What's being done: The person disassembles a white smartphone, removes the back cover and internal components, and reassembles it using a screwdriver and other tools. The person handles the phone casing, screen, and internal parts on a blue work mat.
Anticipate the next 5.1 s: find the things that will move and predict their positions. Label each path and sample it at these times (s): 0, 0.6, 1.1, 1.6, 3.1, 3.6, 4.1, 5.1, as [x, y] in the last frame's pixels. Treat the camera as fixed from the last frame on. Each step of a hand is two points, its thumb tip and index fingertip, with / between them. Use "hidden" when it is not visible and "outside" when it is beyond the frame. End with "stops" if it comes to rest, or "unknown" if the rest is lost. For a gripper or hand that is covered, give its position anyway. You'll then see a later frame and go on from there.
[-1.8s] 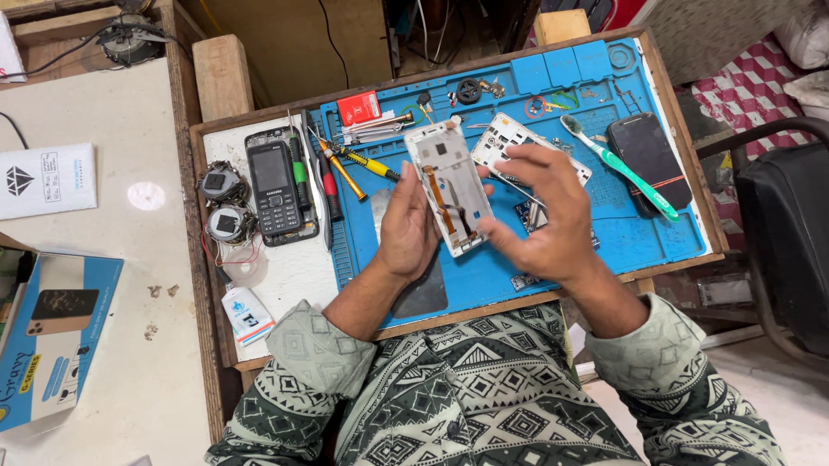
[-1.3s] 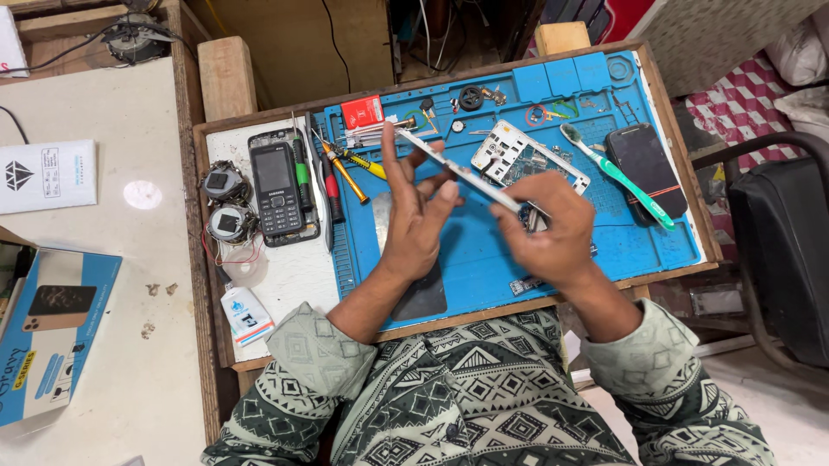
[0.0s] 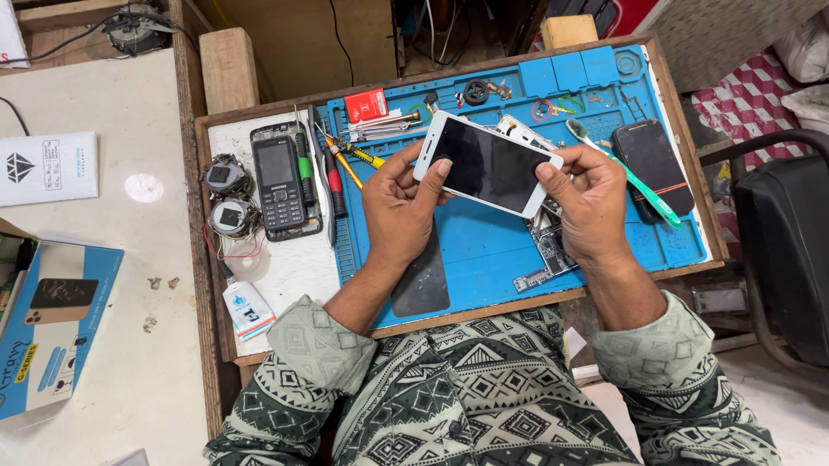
white smartphone screen assembly: [487, 164] [479, 156] [479, 156] [498, 177] [504, 180] [508, 183] [509, 182] [505, 175]
left hand: [444, 166]/[437, 142] [469, 187]/[422, 124] [464, 184]/[422, 124] [453, 178]/[458, 146] [463, 186]/[463, 156] [468, 192]/[467, 158] [470, 192]/[471, 160] [471, 194]/[460, 138]
right hand: [540, 168]/[543, 166] [528, 166]/[537, 151] [521, 172]/[532, 144] [479, 215]/[516, 138] [478, 212]/[525, 135] [486, 207]/[523, 141] [483, 209]/[526, 140] [491, 214]/[529, 141]

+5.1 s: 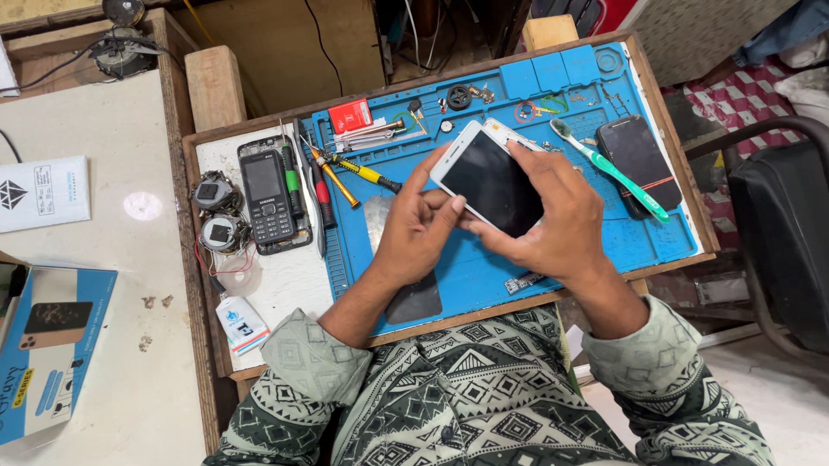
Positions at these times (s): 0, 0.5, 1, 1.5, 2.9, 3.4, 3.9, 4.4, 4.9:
white smartphone screen assembly: [492, 183] [467, 188] [463, 191] [474, 211] [450, 218] [451, 218] [451, 213] [460, 218] [478, 224]
left hand: [459, 202]/[447, 147] [423, 174]/[426, 136] [426, 177]/[421, 128] [466, 221]/[439, 141] [454, 218]/[440, 172] [455, 222]/[441, 175] [453, 223]/[438, 170] [460, 228]/[445, 174] [467, 240]/[453, 175]
right hand: [480, 221]/[513, 148] [494, 205]/[498, 160] [489, 209]/[495, 167] [488, 219]/[466, 185] [455, 263]/[453, 202] [460, 259]/[453, 202] [455, 250]/[455, 192] [459, 248]/[458, 184] [471, 262]/[468, 188]

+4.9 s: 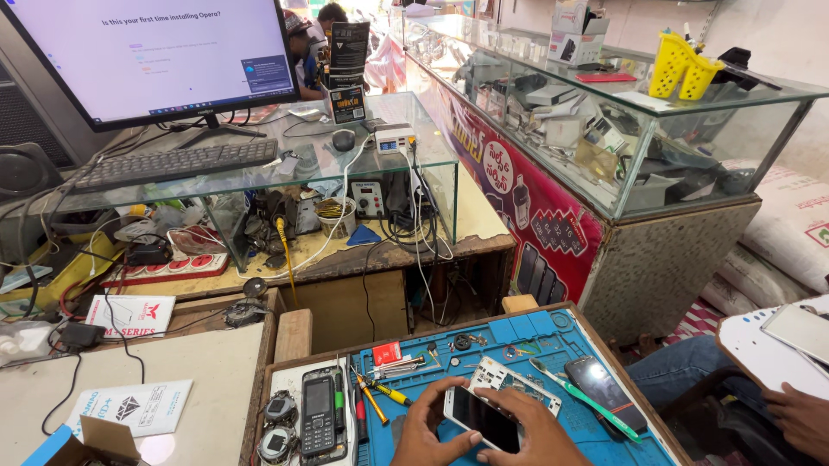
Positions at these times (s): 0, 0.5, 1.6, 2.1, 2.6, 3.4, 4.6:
white smartphone screen assembly: [484, 421] [487, 413] [478, 419] [477, 418] [476, 422] [459, 420] [457, 431]
left hand: [477, 435]/[462, 380] [477, 435]/[465, 385] [470, 416]/[463, 395] [469, 416]/[462, 396] [469, 419]/[463, 398] [450, 423]/[440, 393] [451, 413]/[440, 392]

